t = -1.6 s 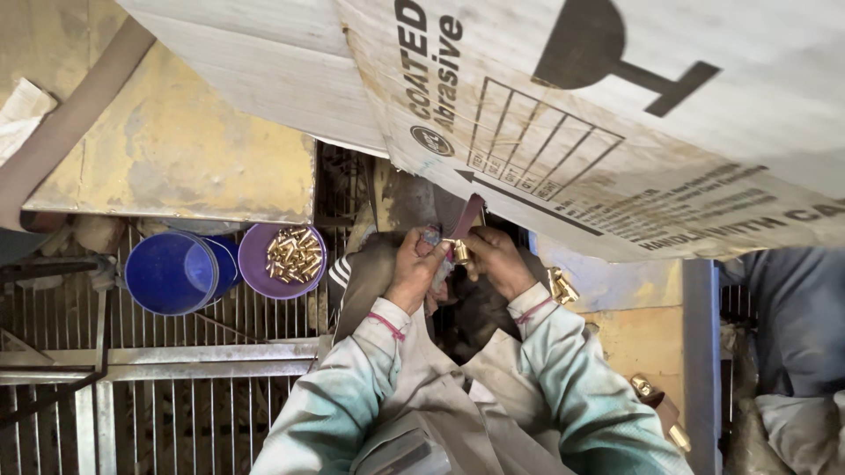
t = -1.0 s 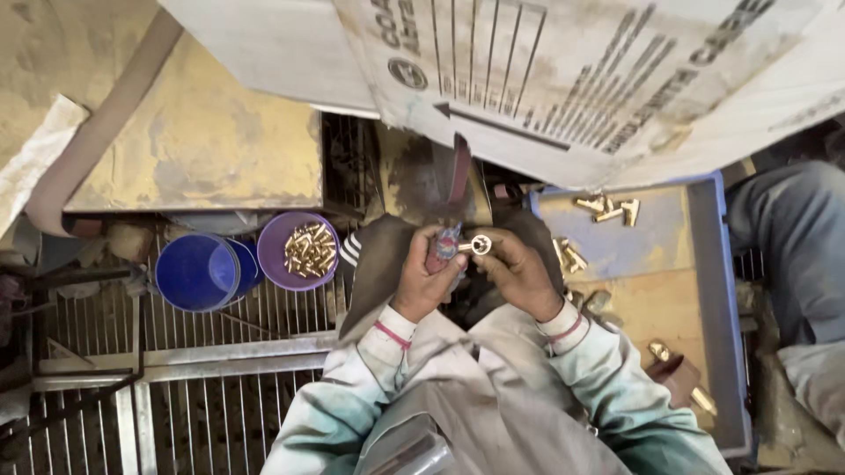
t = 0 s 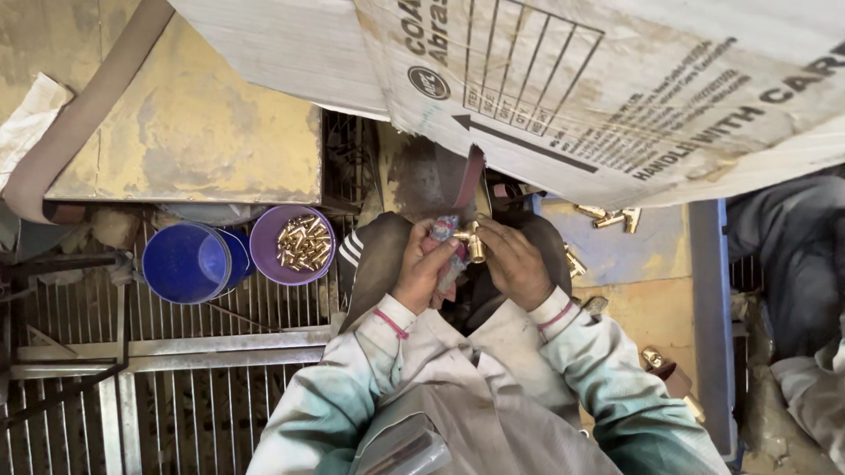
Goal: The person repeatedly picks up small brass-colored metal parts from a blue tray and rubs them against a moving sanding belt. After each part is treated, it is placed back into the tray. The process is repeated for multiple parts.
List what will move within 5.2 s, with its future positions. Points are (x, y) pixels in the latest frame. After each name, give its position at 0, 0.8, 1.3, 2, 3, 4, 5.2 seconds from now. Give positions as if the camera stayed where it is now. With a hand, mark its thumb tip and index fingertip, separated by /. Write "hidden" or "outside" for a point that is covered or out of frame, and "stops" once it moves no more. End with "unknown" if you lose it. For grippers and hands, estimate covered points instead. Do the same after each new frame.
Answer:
brass tee fitting: (471, 241) (464, 223) (453, 230) (465, 246) (453, 302) hidden hidden
brass tee fitting: (573, 260) (573, 260) (573, 260) (573, 260) (573, 260) (573, 260) (491, 308)
pink and blue rag: (444, 240) (432, 230) (427, 230) (435, 242) hidden (456, 294) (481, 314)
left hand: (453, 241)/(446, 227) (449, 229)/(440, 217) (443, 230)/(437, 219) (450, 248)/(438, 228) (482, 316)/(479, 303) (468, 308)/(466, 292) (492, 330)/(487, 300)
right hand: (484, 248)/(478, 227) (468, 231)/(468, 214) (459, 223)/(459, 209) (482, 237)/(474, 231) (466, 312)/(467, 289) (604, 286)/(613, 278) (508, 302)/(496, 284)

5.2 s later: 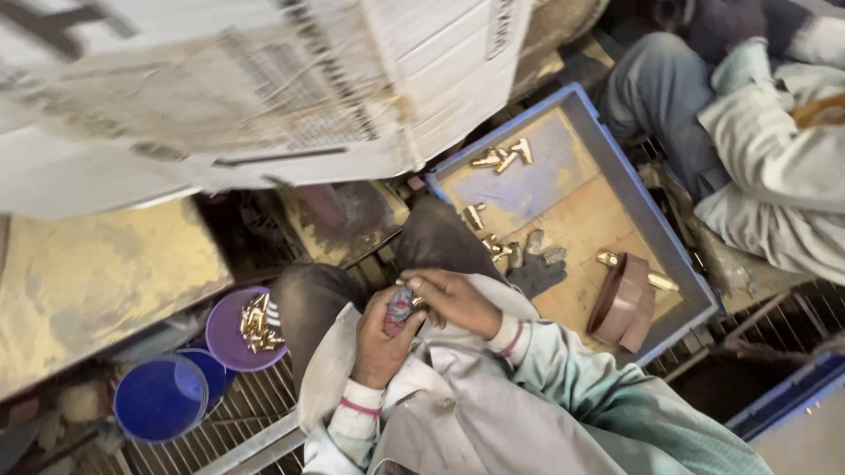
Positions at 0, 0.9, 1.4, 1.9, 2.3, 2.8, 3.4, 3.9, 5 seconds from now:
brass tee fitting: (413, 294) (391, 263) (374, 238) (376, 236) (373, 244) (378, 248) (379, 246) (404, 278) (372, 238)
pink and blue rag: (400, 306) (361, 288) (341, 256) (339, 255) (336, 260) (335, 259) (341, 262) (361, 296) (333, 256)
left hand: (417, 314)/(399, 291) (371, 287)/(362, 274) (356, 250)/(347, 243) (354, 251)/(346, 244) (351, 254)/(342, 245) (350, 253)/(342, 247) (358, 258)/(341, 248) (381, 295)/(368, 276) (349, 250)/(338, 242)
right hand: (417, 283)/(405, 271) (390, 271)/(375, 260) (377, 237)/(361, 224) (371, 243)/(360, 229) (364, 250)/(359, 236) (362, 244)/(363, 248) (374, 245)/(367, 238) (401, 276)/(387, 281) (366, 243)/(351, 233)

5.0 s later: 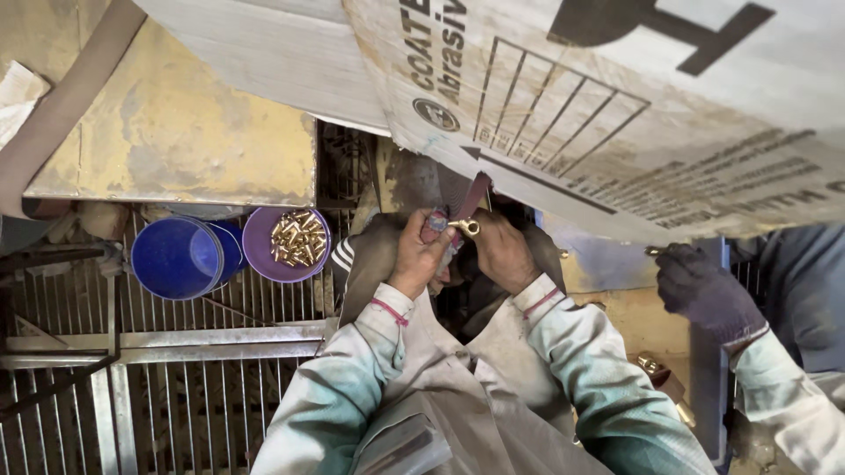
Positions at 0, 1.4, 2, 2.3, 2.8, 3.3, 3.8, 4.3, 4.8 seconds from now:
brass tee fitting: (466, 227) (469, 251) (460, 321) (434, 322) hidden hidden hidden hidden hidden
brass tee fitting: hidden (567, 223) (567, 223) (567, 223) (567, 223) (567, 223) (589, 241) (618, 264) (520, 290)
pink and blue rag: (436, 227) (439, 241) hidden hidden hidden (482, 292) (482, 291) (478, 281) (457, 294)
left hand: (453, 230)/(446, 217) (452, 250)/(435, 226) (475, 308)/(479, 295) (488, 321)/(493, 299) (488, 340)/(485, 314) (487, 308)/(485, 290) (490, 307)/(490, 293) (491, 292)/(487, 273) (466, 302)/(464, 287)
right hand: (474, 233)/(469, 218) (481, 254)/(481, 240) (466, 334)/(484, 333) (437, 324)/(439, 294) (466, 324)/(465, 301) (578, 277)/(589, 268) (567, 233)/(572, 214) (650, 266)/(627, 255) (534, 295)/(522, 277)

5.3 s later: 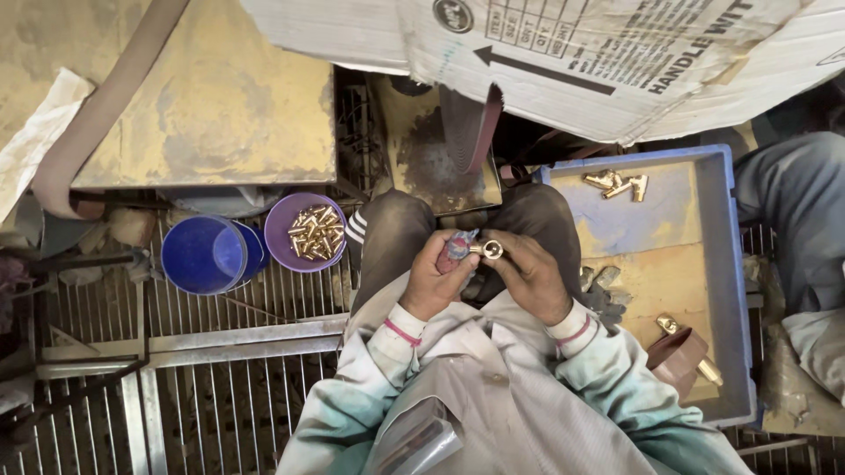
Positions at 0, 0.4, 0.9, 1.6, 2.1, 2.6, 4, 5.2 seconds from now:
brass tee fitting: (488, 249) (484, 217) (482, 196) (477, 196) (477, 201) (479, 195) (486, 214) (467, 194)
pink and blue rag: (456, 249) (456, 223) (456, 197) (451, 197) (449, 195) (448, 195) (456, 208) (443, 192)
left hand: (476, 259)/(469, 238) (471, 226)/(459, 208) (473, 198)/(465, 189) (468, 198)/(460, 187) (467, 194)/(458, 187) (466, 192)/(457, 186) (470, 214)/(463, 200) (459, 194)/(452, 182)
right hand: (490, 258)/(492, 232) (495, 225)/(494, 205) (494, 195)/(490, 177) (480, 199)/(479, 183) (480, 194)/(474, 190) (483, 178)/(474, 188) (502, 217)/(491, 190) (473, 194)/(474, 179)

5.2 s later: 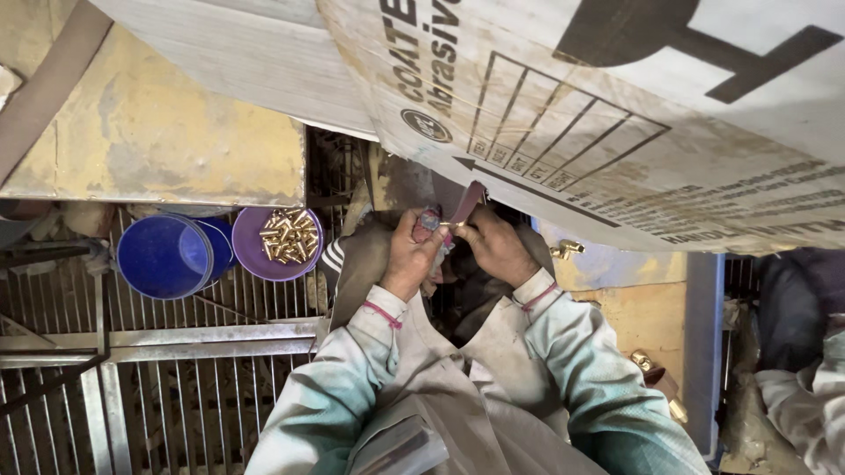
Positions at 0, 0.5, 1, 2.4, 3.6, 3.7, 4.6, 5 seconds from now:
brass tee fitting: (453, 227) (454, 227) (471, 248) hidden hidden hidden hidden hidden
brass tee fitting: (590, 216) (590, 216) (590, 216) (590, 216) hidden hidden (535, 304) (466, 316)
pink and blue rag: (428, 224) (428, 223) (434, 237) hidden (463, 286) (464, 290) (458, 292) (436, 305)
left hand: (445, 228)/(438, 215) (444, 226)/(439, 216) (443, 251)/(433, 230) (474, 305)/(467, 293) (475, 301)/(473, 286) (477, 303)/(475, 287) (470, 312)/(463, 286) (452, 319)/(450, 302)
right hand: (459, 230)/(461, 215) (464, 217)/(458, 207) (483, 255)/(488, 239) (466, 306)/(465, 280) (573, 207)/(582, 199) (566, 215)/(572, 207) (521, 302)/(535, 264) (461, 329)/(468, 286)

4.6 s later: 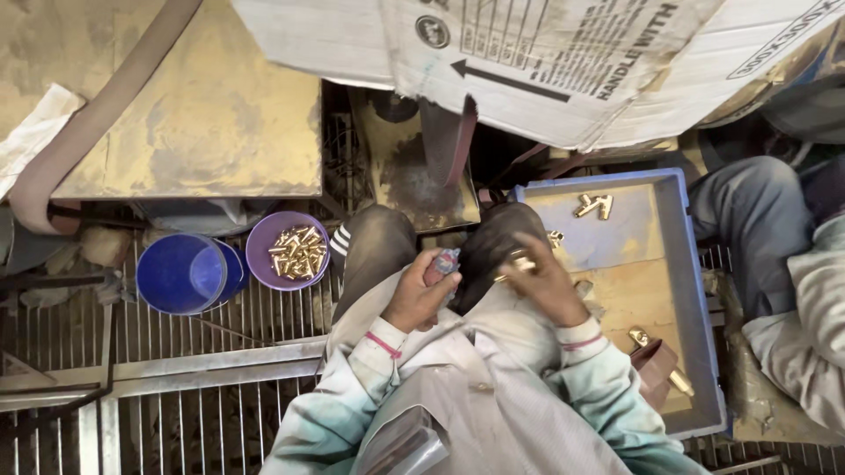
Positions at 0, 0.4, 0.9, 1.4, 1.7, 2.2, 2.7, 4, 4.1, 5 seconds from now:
brass tee fitting: (518, 265) (451, 278) (459, 241) (447, 210) (447, 206) (447, 202) (441, 210) (462, 242) (463, 247) (448, 212)
pink and blue rag: (444, 264) (423, 277) (433, 252) (423, 217) (422, 212) (420, 211) (416, 212) (432, 248) (432, 253) (421, 216)
left hand: (456, 279)/(448, 259) (440, 287)/(437, 274) (446, 255)/(437, 240) (437, 220)/(430, 211) (439, 215)/(430, 206) (437, 212)/(429, 202) (432, 212)/(424, 203) (452, 262)/(440, 233) (451, 265)/(441, 236) (435, 217)/(428, 209)
right hand: (506, 269)/(515, 233) (449, 295)/(452, 255) (468, 251)/(465, 232) (460, 216)/(455, 198) (459, 213)/(453, 196) (451, 212)/(451, 196) (444, 212)/(443, 202) (468, 253)/(465, 230) (468, 260)/(466, 233) (462, 219)/(455, 200)

